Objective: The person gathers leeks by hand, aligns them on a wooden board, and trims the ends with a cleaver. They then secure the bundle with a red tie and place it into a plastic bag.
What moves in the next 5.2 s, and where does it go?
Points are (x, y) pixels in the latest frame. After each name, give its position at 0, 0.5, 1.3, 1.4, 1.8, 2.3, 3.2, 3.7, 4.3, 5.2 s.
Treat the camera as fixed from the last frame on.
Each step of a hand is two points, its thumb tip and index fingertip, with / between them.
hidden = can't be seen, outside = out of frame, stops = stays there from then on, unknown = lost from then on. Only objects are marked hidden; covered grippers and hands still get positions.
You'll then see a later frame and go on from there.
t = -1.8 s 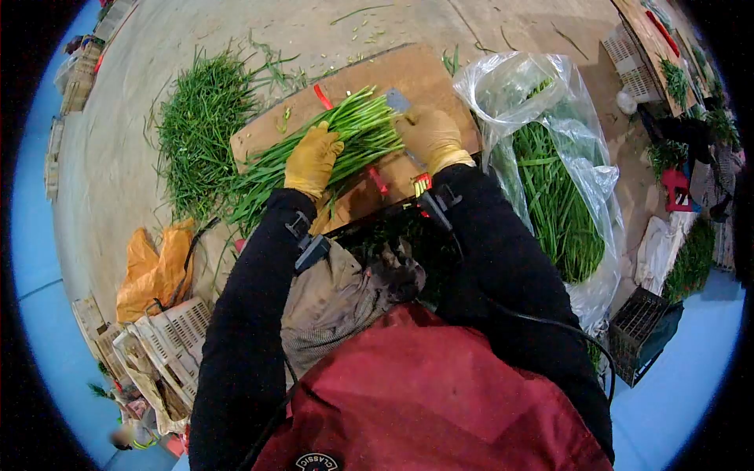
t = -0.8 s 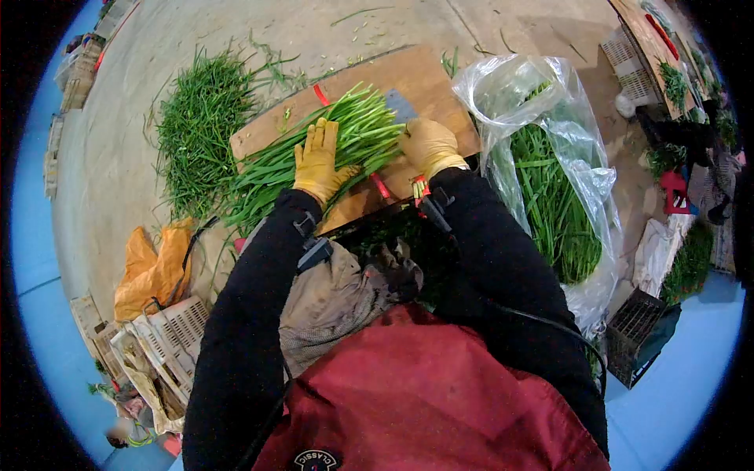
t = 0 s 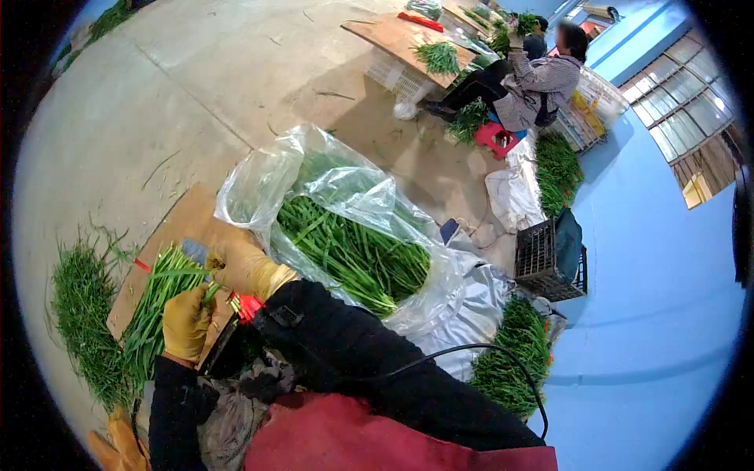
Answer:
left hand: (211, 303)/(206, 291) (83, 278)/(94, 281) (158, 299)/(156, 298) (164, 299)/(160, 298) (179, 297)/(157, 269) (188, 298)/(164, 266) (218, 319)/(187, 285) (236, 313)/(223, 290) (373, 326)/(371, 307) (365, 324)/(364, 321)
right hand: (218, 276)/(213, 272) (251, 216)/(243, 204) (224, 312)/(217, 302) (222, 312)/(217, 302) (211, 312)/(207, 304) (378, 269)/(381, 268) (368, 312)/(374, 297) (368, 302)/(369, 289) (386, 285)/(386, 273) (368, 317)/(368, 295)

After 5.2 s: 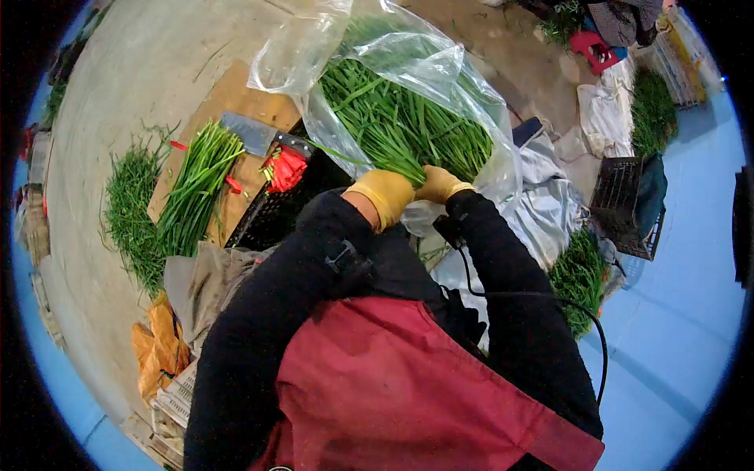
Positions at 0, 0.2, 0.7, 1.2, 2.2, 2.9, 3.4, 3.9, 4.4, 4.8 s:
bunch of long green leeks: (379, 139) (377, 139) (374, 136) (372, 132) (381, 118) (402, 91) (422, 76) (333, 140) (239, 160) (166, 242)
left hand: (399, 204)/(400, 200) (399, 204)/(398, 202) (397, 204)/(394, 201) (400, 204)/(397, 202) (397, 208)/(395, 205) (402, 197)/(400, 190) (376, 145)/(368, 106) (285, 113)/(320, 86) (157, 182)/(165, 91) (118, 315)/(97, 274)
right hand: (414, 199)/(420, 175) (410, 199)/(415, 178) (397, 185)/(395, 178) (385, 189)/(382, 178) (413, 158)/(414, 128) (475, 167)/(463, 134) (483, 207)/(471, 160) (441, 256)/(433, 179) (401, 259)/(366, 192) (298, 299)/(246, 234)

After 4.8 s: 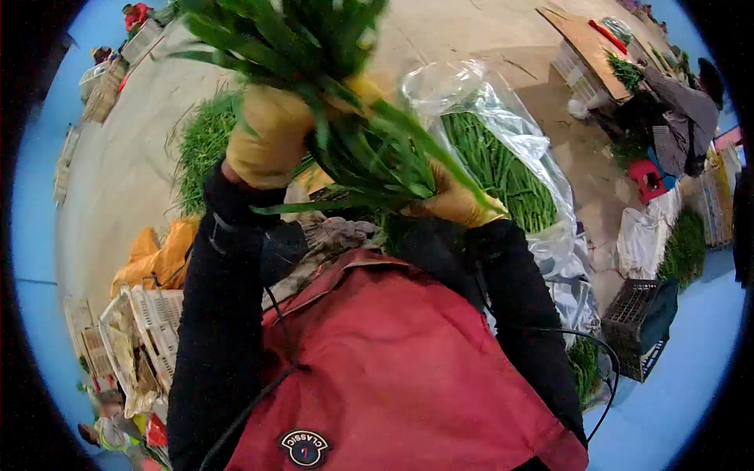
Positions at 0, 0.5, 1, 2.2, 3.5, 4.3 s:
bunch of long green leeks: (342, 124) (332, 162) (249, 198) (234, 259) (235, 260) (252, 251)
left hand: (350, 99)/(354, 73) (328, 149)/(335, 131) (134, 118)/(146, 124) (174, 251)/(176, 240) (180, 280)/(193, 262) (186, 270)/(198, 254)
right hand: (411, 213)/(399, 156) (423, 168)/(405, 129) (359, 222)/(335, 211) (312, 218)/(319, 210) (294, 229)/(322, 224) (311, 228)/(300, 219)

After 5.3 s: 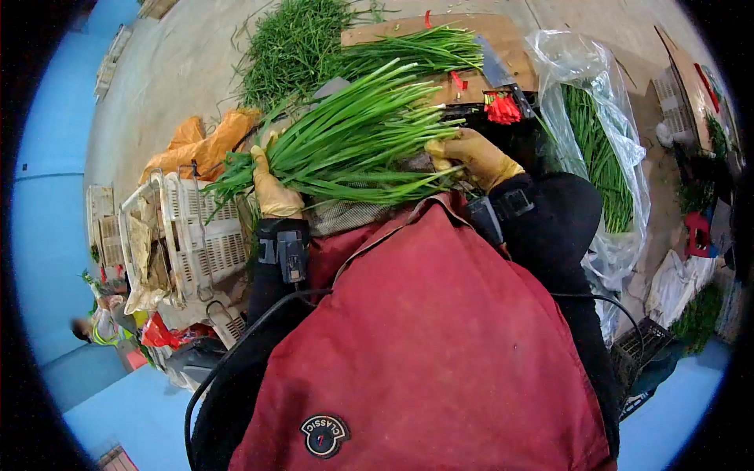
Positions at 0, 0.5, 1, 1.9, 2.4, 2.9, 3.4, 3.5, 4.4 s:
bunch of long green leeks: (339, 144) (338, 144) (334, 144) (340, 144) (340, 141) (287, 145) (289, 144) (288, 145) (278, 152)
left hand: (253, 149)/(275, 133) (254, 152)/(276, 138) (249, 152)/(270, 137) (252, 130)/(275, 119) (233, 135)/(251, 120) (174, 125)/(184, 138) (165, 123)/(176, 132) (164, 126)/(175, 133) (154, 127)/(165, 127)
right hand: (434, 143)/(427, 154) (463, 177)/(452, 175) (514, 132)/(496, 133) (482, 106)/(457, 91) (474, 99)/(433, 104) (490, 148)/(473, 144) (402, 165)/(379, 130) (418, 162)/(402, 146) (409, 159)/(376, 138)

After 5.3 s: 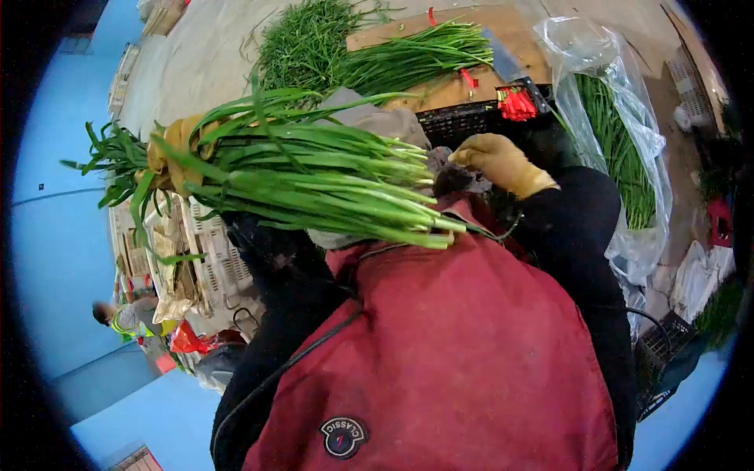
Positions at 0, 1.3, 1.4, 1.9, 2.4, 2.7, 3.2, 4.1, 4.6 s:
bunch of long green leeks: (283, 171) (292, 133) (293, 130) (300, 127) (296, 110) (286, 87) (311, 95) (312, 97) (321, 98)
left hand: (168, 159)/(177, 154) (181, 135)/(187, 116) (181, 136)/(189, 117) (186, 109)/(209, 98) (175, 109)/(199, 98) (161, 101)/(184, 84) (173, 92)/(199, 75) (179, 100)/(202, 81) (180, 99)/(197, 84)
right hand: (460, 159)/(453, 163) (437, 145)/(430, 145) (443, 132)/(430, 139) (419, 149)/(410, 145) (494, 171)/(498, 169) (483, 154)/(481, 142) (450, 104)/(446, 99) (447, 127)/(440, 125) (459, 123)/(441, 106)

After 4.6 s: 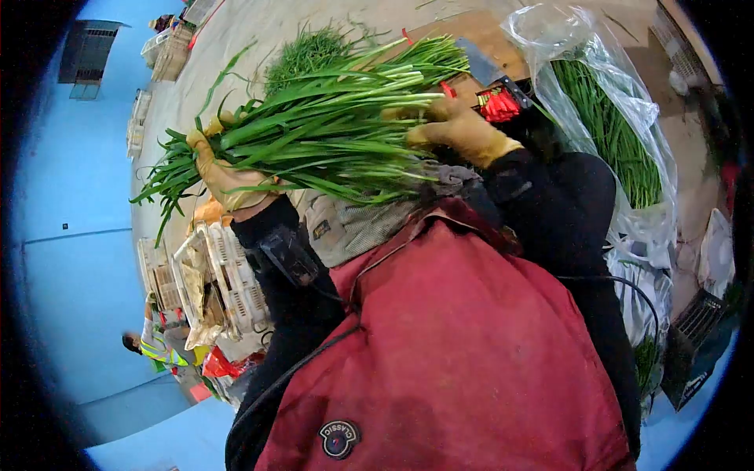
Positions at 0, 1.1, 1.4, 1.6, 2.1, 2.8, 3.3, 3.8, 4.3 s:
bunch of long green leeks: (300, 132) (367, 219) (350, 222) (357, 226) (360, 219) (356, 217) (361, 225) (373, 206) (389, 203)
left hand: (191, 145)/(202, 133) (322, 301)/(345, 285) (277, 297)/(309, 285) (260, 241)/(278, 243) (352, 159)/(346, 154) (336, 175)/(336, 170) (359, 177)/(370, 160) (364, 170)/(392, 179) (369, 186)/(407, 182)
right hand: (415, 132)/(402, 120) (448, 132)/(407, 149) (412, 129)/(393, 130) (403, 131)/(389, 127) (399, 133)/(384, 128) (401, 132)/(382, 117) (406, 127)/(388, 113) (444, 130)/(415, 135) (432, 162)/(418, 154)

